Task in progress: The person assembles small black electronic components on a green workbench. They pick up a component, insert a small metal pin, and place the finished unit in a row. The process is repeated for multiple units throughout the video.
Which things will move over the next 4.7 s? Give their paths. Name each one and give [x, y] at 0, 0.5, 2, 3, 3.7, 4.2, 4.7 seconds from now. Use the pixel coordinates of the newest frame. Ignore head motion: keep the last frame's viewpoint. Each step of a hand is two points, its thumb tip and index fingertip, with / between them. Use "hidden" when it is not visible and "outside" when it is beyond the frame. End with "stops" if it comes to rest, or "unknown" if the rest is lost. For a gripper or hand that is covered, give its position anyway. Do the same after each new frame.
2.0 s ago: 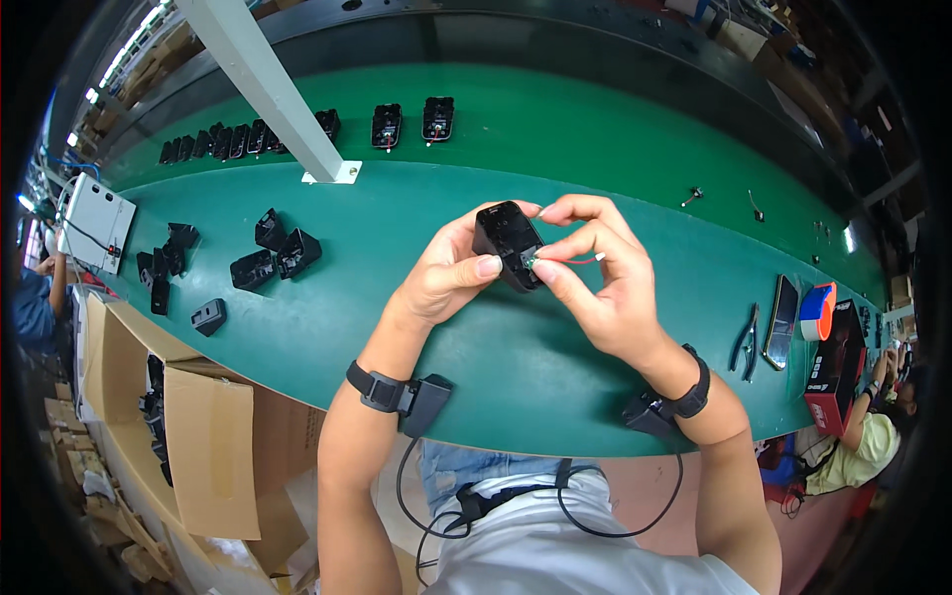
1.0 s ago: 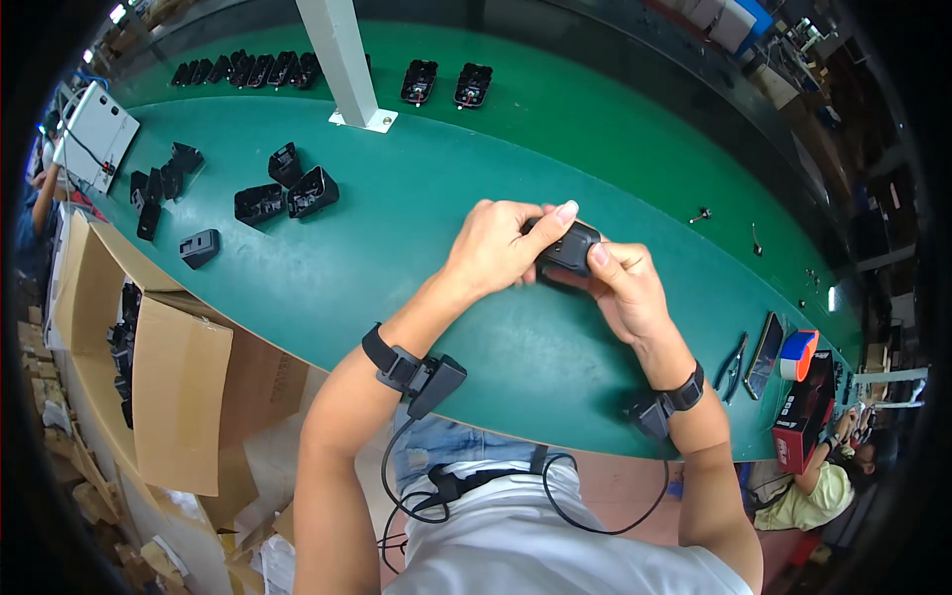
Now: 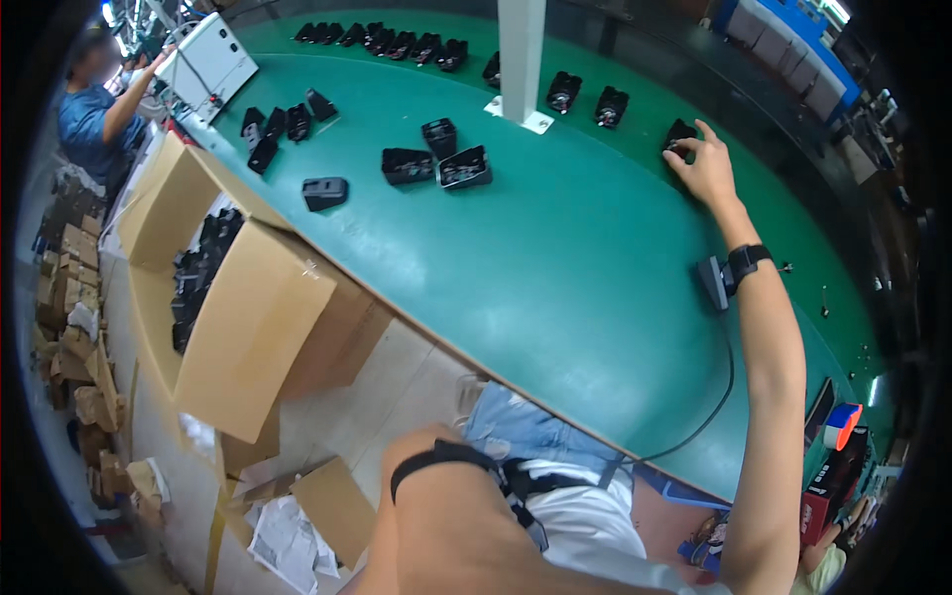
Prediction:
black plastic housing: [680, 138] [644, 116] stops
black plastic housing: [464, 168] [464, 168] [464, 168] [451, 198] [558, 224] [696, 248] [681, 256]
small wired component: [787, 268] hidden hidden [708, 291] [708, 294] [714, 280] [689, 279]
right hand: [670, 153]/[682, 140] [744, 223]/[743, 177] [753, 251]/[750, 241] [704, 286]/[703, 281] [716, 286]/[712, 280] [725, 288]/[740, 278] [703, 288]/[718, 280]

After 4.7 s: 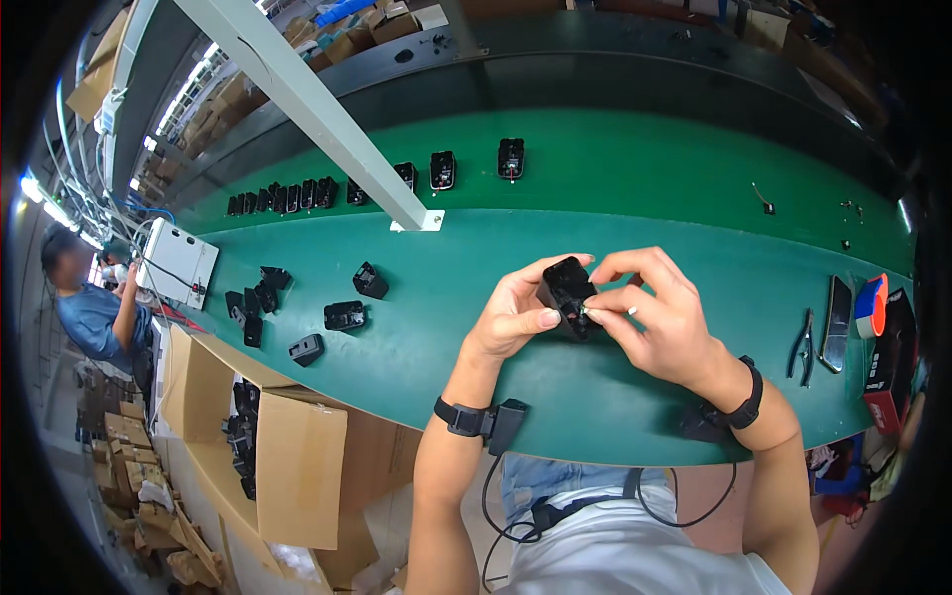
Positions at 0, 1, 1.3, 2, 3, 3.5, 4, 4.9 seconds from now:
black plastic housing: [568, 295] [565, 283] [578, 290] [593, 158] [555, 157] stops
black plastic housing: [345, 315] [345, 315] [345, 315] [354, 315] [590, 292] [605, 270] [610, 274] [623, 253]
small wired component: [768, 207] [768, 207] [768, 207] [768, 207] [728, 193] [626, 274] [625, 290] hidden
left hand: [555, 315]/[579, 255] [577, 273]/[591, 233] [589, 275]/[606, 245] [388, 311]/[341, 288] [609, 319]/[583, 248] [615, 313]/[608, 232] [621, 322]/[608, 234] [637, 305]/[624, 235]
right hand: [598, 314]/[603, 304] [610, 312]/[595, 286] [616, 307]/[605, 285] [605, 173]/[606, 160] [725, 202]/[726, 191] [633, 279]/[630, 267] [632, 295]/[637, 284] [638, 273]/[647, 279]

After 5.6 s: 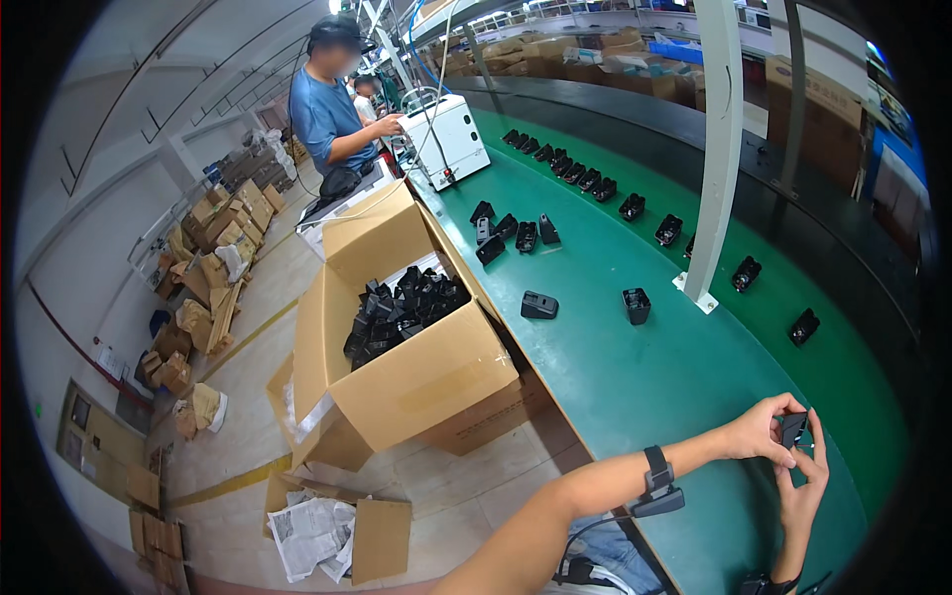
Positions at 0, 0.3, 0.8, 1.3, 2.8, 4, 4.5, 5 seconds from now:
black plastic housing: [791, 430] [789, 434] [791, 435] [789, 434] [821, 354] stops
black plastic housing: [637, 306] [637, 306] [637, 306] [637, 306] [619, 306] [779, 423] [766, 450] [759, 452]
small wired component: hidden hidden hidden hidden hidden [817, 423] [807, 449] [792, 464]
left hand: [785, 462]/[801, 413] [784, 465]/[802, 416] [781, 468]/[801, 418] [782, 467]/[803, 414] [625, 319]/[629, 289] [769, 444]/[797, 408] [746, 452]/[781, 450] [745, 456]/[788, 434]

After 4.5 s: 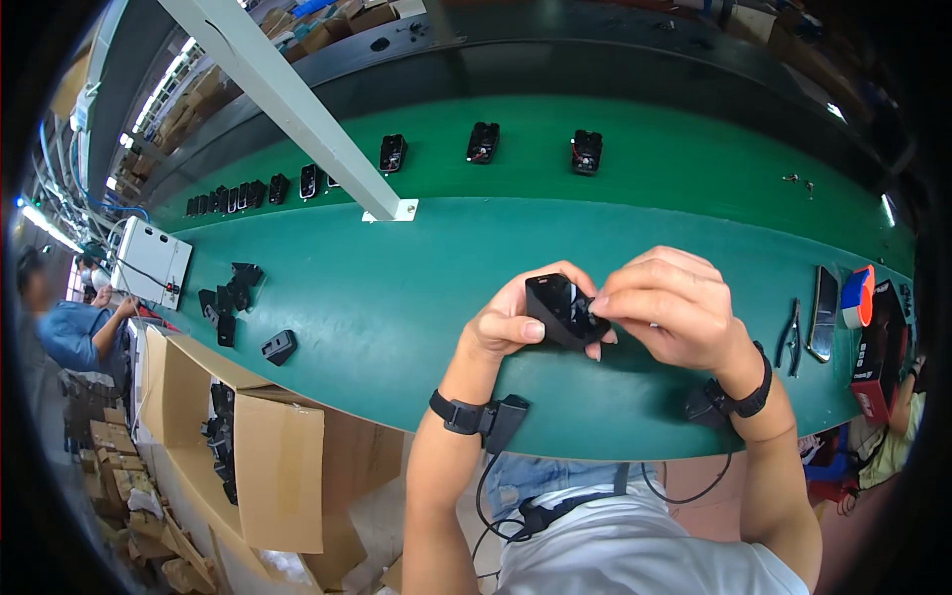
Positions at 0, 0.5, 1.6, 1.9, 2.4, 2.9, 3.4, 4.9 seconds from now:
black plastic housing: [565, 311] [564, 312] [584, 252] [589, 265] [640, 153] [619, 150] stops
black plastic housing: [280, 347] [280, 347] [280, 347] [280, 347] [280, 347] [294, 342] [301, 327] [589, 236]
small wired component: [592, 306] [580, 332] hidden hidden hidden hidden hidden hidden
small wired component: [790, 177] [790, 177] [790, 177] [790, 177] [790, 177] [767, 171] [743, 167] [619, 216]
left hand: [538, 335]/[593, 287] [544, 336]/[593, 258] [557, 240]/[574, 202] [556, 244]/[588, 221] [312, 308]/[292, 289] [307, 334]/[283, 325] [323, 300]/[301, 301] [603, 254]/[604, 196]
right hand: [609, 315]/[602, 301] [589, 333]/[586, 319] [615, 277]/[597, 270] [621, 282]/[588, 284] [633, 183]/[636, 169] [747, 173]/[753, 146] [749, 170]/[746, 160] [629, 217]/[627, 211]

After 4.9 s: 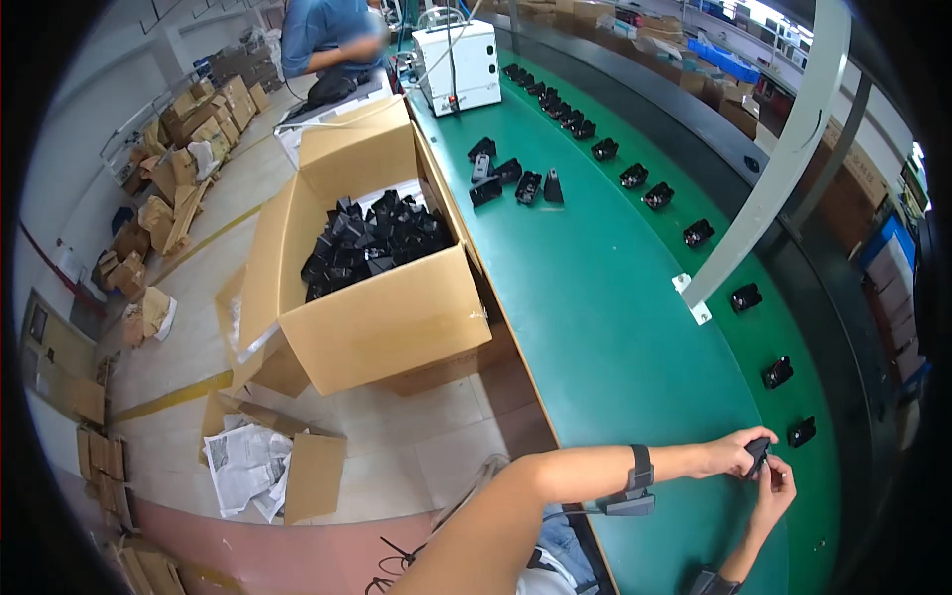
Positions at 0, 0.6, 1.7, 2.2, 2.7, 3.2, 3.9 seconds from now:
left hand: [745, 471]/[775, 442] [751, 466]/[774, 444] [756, 466]/[771, 441] [754, 455]/[771, 435] [752, 454]/[770, 439] [752, 452]/[763, 447] [762, 433]/[770, 435]
right hand: [765, 466]/[767, 462] [764, 462]/[764, 463] [760, 470]/[760, 471] [760, 471]/[768, 457] [749, 476]/[758, 472] [740, 478]/[748, 479] [730, 479]/[743, 462]

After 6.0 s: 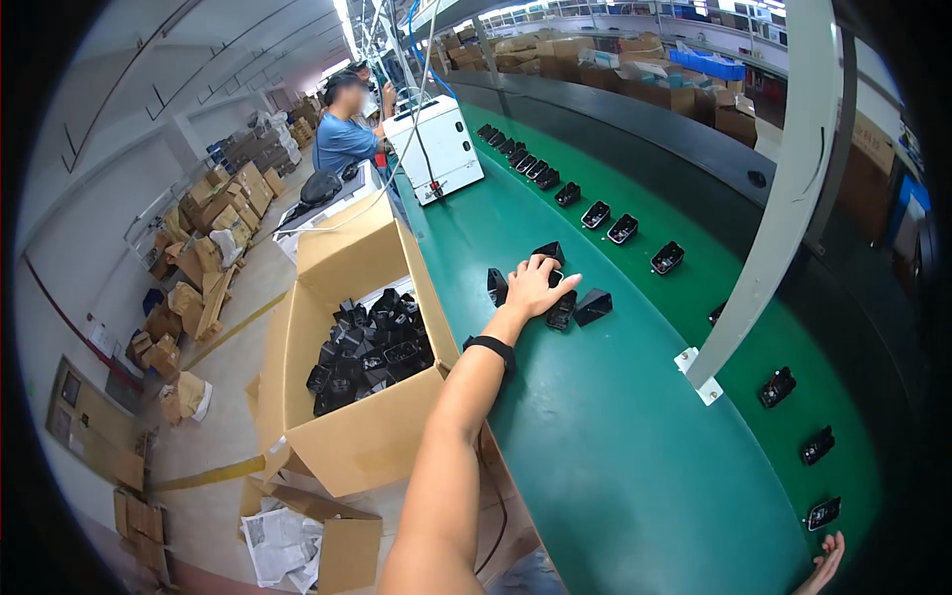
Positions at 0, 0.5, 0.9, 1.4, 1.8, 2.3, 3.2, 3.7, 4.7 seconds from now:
bunch of black plastic housings: [562, 293] [578, 305] [581, 303] [580, 303] [583, 310] [587, 324] [671, 475] stops
black plastic housing: [497, 286] [497, 286] [497, 286] [497, 286] [497, 286] [497, 286] [497, 286] [573, 395] outside
left hand: [576, 281]/[557, 268] [621, 306]/[588, 272] [602, 308]/[592, 278] [597, 305]/[584, 283] [599, 311]/[585, 290] [607, 331]/[593, 307] [587, 310]/[578, 270] [522, 304]/[520, 287] outside

